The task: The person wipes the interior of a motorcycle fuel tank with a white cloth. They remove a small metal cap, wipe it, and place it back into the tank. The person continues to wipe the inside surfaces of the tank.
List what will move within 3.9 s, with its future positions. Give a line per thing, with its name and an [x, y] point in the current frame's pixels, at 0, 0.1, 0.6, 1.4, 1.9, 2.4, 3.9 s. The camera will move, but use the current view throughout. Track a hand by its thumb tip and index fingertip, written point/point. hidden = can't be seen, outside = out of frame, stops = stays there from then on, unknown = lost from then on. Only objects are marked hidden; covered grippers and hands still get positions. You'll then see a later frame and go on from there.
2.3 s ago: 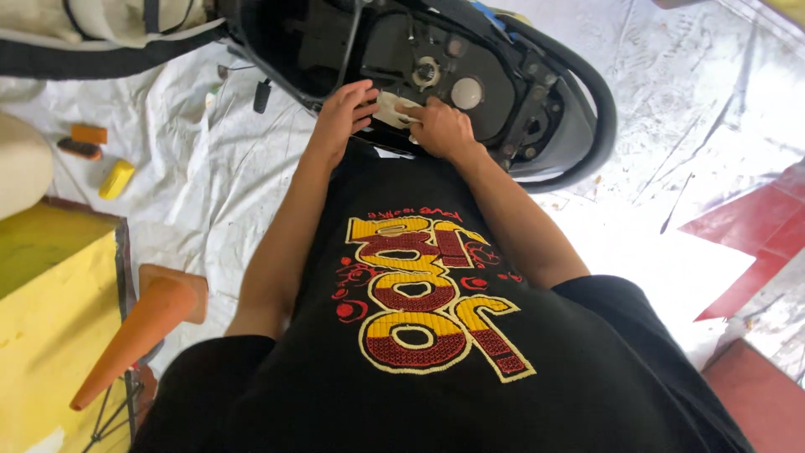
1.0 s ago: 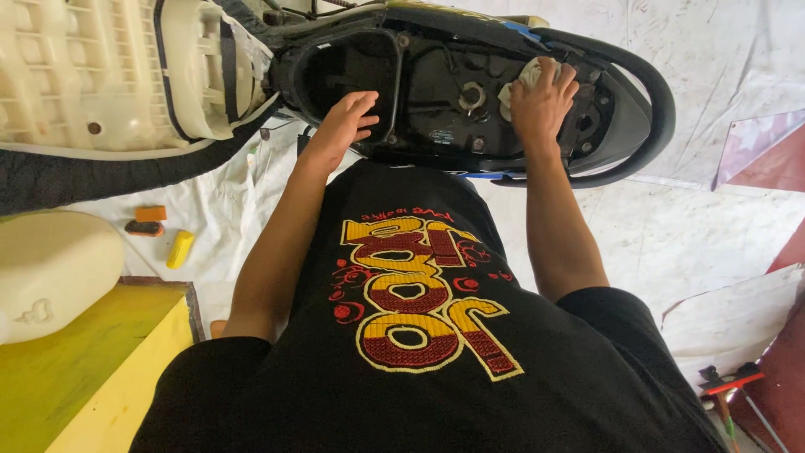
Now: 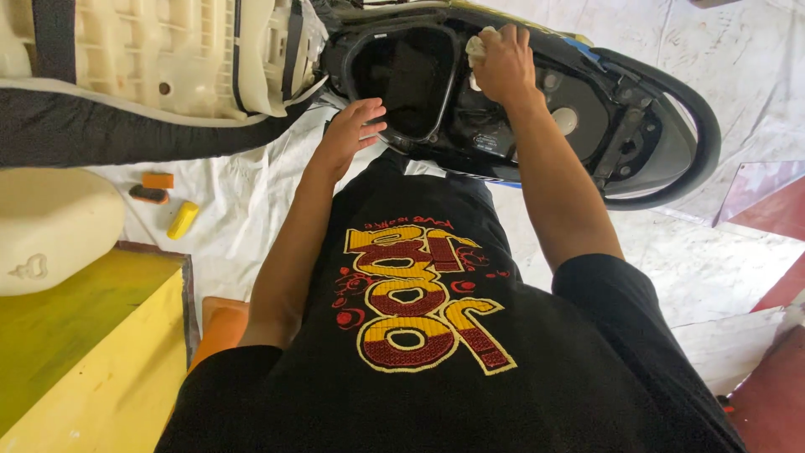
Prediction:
white cloth: [478, 52] [470, 57] [437, 127] [517, 148] [478, 90] [532, 117] [450, 132]
left hand: [366, 104]/[377, 102] [363, 103]/[375, 100] [383, 105]/[398, 105] [431, 81]/[428, 76] [424, 74]/[429, 82] [431, 91]/[434, 90] [459, 130]/[462, 114]
right hand: [480, 62]/[482, 35] [474, 76]/[469, 50] [446, 136]/[436, 133] [527, 158]/[515, 151] [478, 112]/[475, 93] [537, 135]/[529, 115] [462, 145]/[468, 110]

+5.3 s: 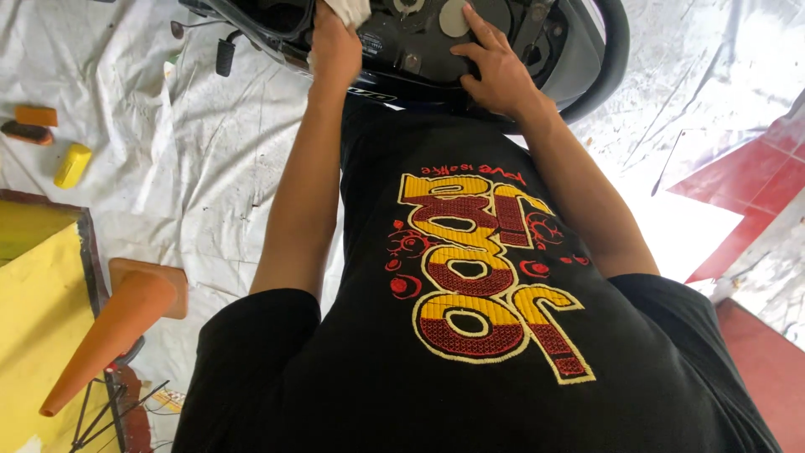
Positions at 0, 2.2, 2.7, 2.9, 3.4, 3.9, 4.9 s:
white cloth: [348, 13] [443, 12] [444, 57] [463, 74] [462, 72] [451, 32] [465, 84]
left hand: [350, 21]/[327, 3] [391, 40]/[392, 33] [416, 52]/[408, 33] [419, 53]/[412, 35] [400, 50]/[390, 33] [369, 67]/[360, 52] [407, 60]/[393, 39]
right hand: [464, 77]/[452, 52] [447, 11]/[444, 10] [443, 91]/[434, 75] [464, 106]/[457, 84] [459, 68]/[456, 41] [447, 43]/[454, 4] [477, 98]/[458, 82]

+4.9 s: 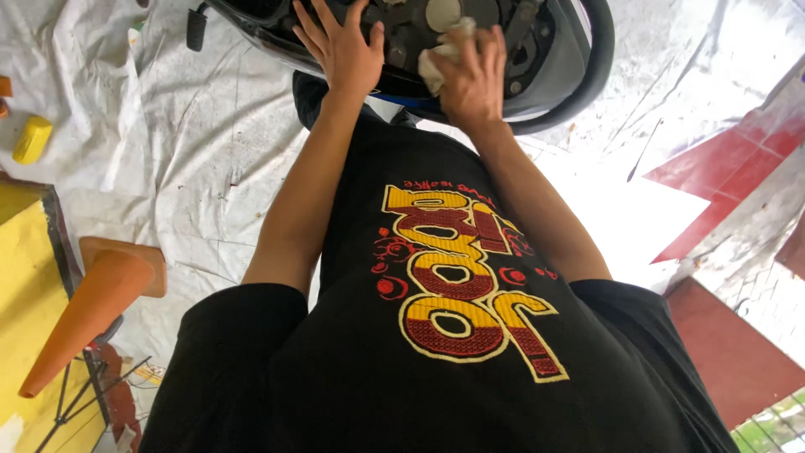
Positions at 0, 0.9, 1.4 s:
left hand: [380, 28]/[366, 3] [335, 22]/outside [328, 27]/outside
right hand: [452, 76]/[434, 57] [431, 65]/[456, 59] unknown

